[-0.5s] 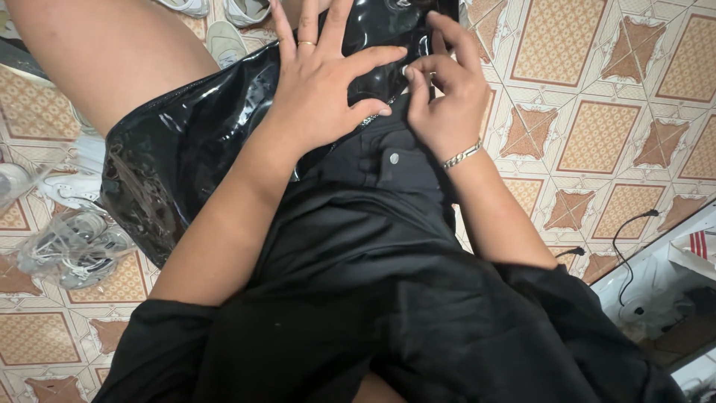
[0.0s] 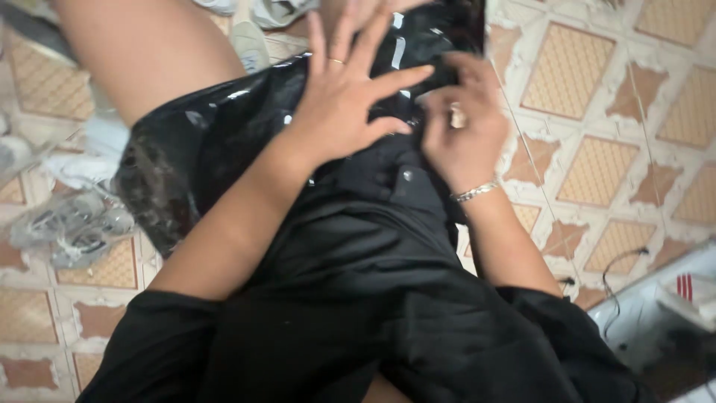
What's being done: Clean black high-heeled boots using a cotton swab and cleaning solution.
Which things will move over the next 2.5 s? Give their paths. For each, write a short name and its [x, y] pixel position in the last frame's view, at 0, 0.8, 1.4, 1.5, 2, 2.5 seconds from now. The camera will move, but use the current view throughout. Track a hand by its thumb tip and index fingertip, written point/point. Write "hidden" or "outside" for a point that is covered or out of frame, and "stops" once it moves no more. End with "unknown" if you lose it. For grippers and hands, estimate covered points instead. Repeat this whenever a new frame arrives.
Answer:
small white cotton swab: [456, 115] [295, 12] [288, 6] outside outside outside
left hand: [403, 132]/[423, 73] [79, 231]/[82, 248] [109, 76]/[44, 17] [91, 81]/[51, 16] [49, 67]/outside outside
right hand: [437, 97]/[432, 97] [304, 9]/[308, 12] [292, 23]/outside [296, 16]/outside outside outside

